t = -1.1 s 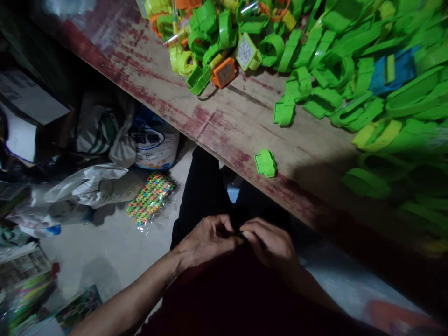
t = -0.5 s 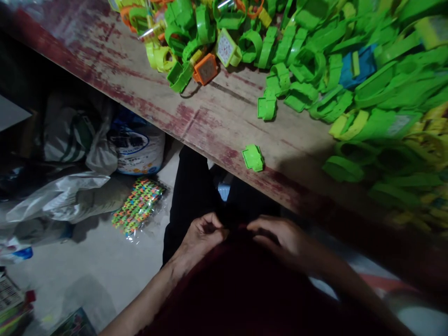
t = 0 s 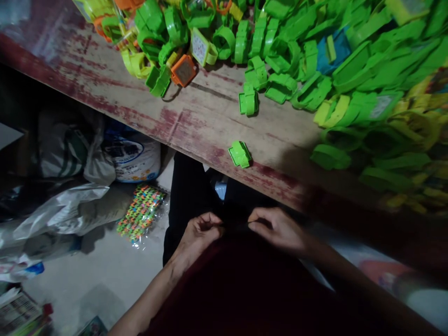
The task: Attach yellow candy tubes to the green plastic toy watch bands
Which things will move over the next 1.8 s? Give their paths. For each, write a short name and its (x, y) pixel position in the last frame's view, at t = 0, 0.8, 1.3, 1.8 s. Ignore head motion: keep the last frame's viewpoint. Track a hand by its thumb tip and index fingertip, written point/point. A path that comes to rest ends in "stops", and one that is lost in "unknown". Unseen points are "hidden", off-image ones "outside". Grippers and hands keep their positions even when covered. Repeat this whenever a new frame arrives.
left hand: (226, 230)/(220, 228) (232, 229)/(234, 228) (207, 225)/(210, 221) (210, 263)/(220, 256)
right hand: (251, 225)/(251, 230) (283, 227)/(288, 233) (293, 237)/(284, 237) (265, 241)/(254, 230)

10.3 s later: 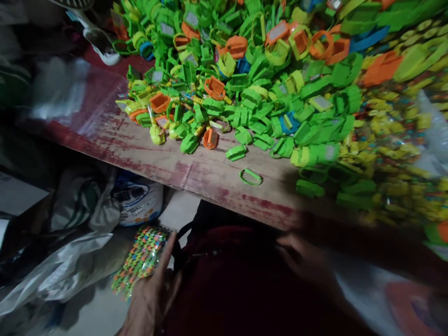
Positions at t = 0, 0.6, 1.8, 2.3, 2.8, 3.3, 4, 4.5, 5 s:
left hand: (179, 267)/(178, 239) (209, 256)/(208, 259) (233, 249)/(233, 242) (240, 252)/(241, 245) (241, 251)/(242, 249) (241, 247)/(238, 243) (239, 253)/(231, 236) (242, 251)/(233, 240) (233, 252)/(237, 237)
right hand: (279, 247)/(274, 247) (287, 244)/(278, 232) (270, 250)/(261, 247) (246, 249)/(235, 241) (248, 244)/(241, 250) (246, 241)/(238, 242) (237, 248)/(229, 244) (242, 245)/(235, 245) (241, 248)/(231, 246)

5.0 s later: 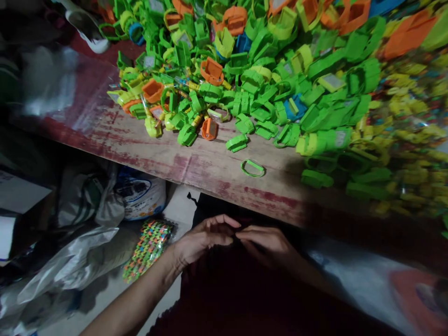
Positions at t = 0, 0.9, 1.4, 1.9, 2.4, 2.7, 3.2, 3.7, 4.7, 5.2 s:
left hand: (234, 246)/(238, 230) (243, 235)/(239, 231) (248, 236)/(244, 234) (260, 232)/(252, 237) (253, 237)/(252, 235) (253, 236)/(252, 237) (257, 237)/(252, 239) (253, 238)/(246, 241) (247, 229)/(244, 227) (254, 238)/(252, 236)
right hand: (243, 242)/(232, 240) (250, 227)/(246, 232) (250, 234)/(235, 225) (258, 231)/(246, 230) (260, 228)/(250, 231) (260, 232)/(243, 233) (260, 232)/(253, 241) (256, 230)/(256, 239) (253, 234)/(248, 231) (253, 238)/(253, 232)

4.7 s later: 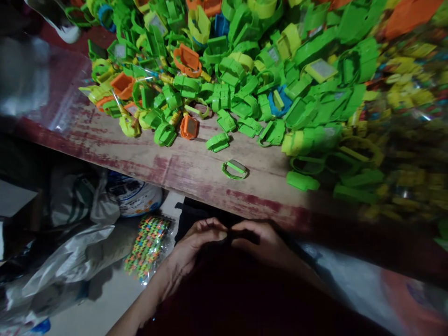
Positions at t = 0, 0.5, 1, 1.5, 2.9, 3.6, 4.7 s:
left hand: (226, 236)/(225, 232) (232, 246)/(233, 242) (235, 247)/(237, 252) (228, 242)/(233, 240) (222, 238)/(229, 243) (228, 238)/(229, 246) (229, 228)/(232, 237)
right hand: (232, 241)/(229, 236) (233, 245)/(235, 237) (233, 244)/(236, 235) (241, 237)/(236, 229) (236, 244)/(237, 239) (247, 249)/(242, 242) (246, 242)/(242, 236)

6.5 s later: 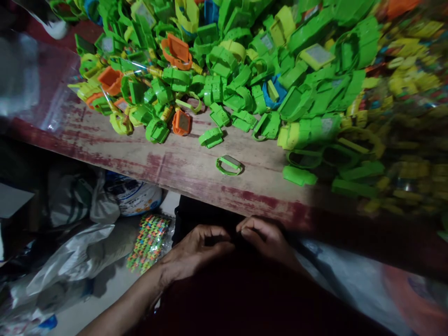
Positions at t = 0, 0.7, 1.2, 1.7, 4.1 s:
left hand: (234, 245)/(233, 253) (234, 246)/(230, 245) (232, 242)/(231, 234) (234, 249)/(228, 242) (247, 258)/(243, 247)
right hand: (241, 227)/(238, 234) (230, 238)/(236, 245) (239, 232)/(240, 237) (233, 231)/(239, 249) (258, 253)/(257, 258)

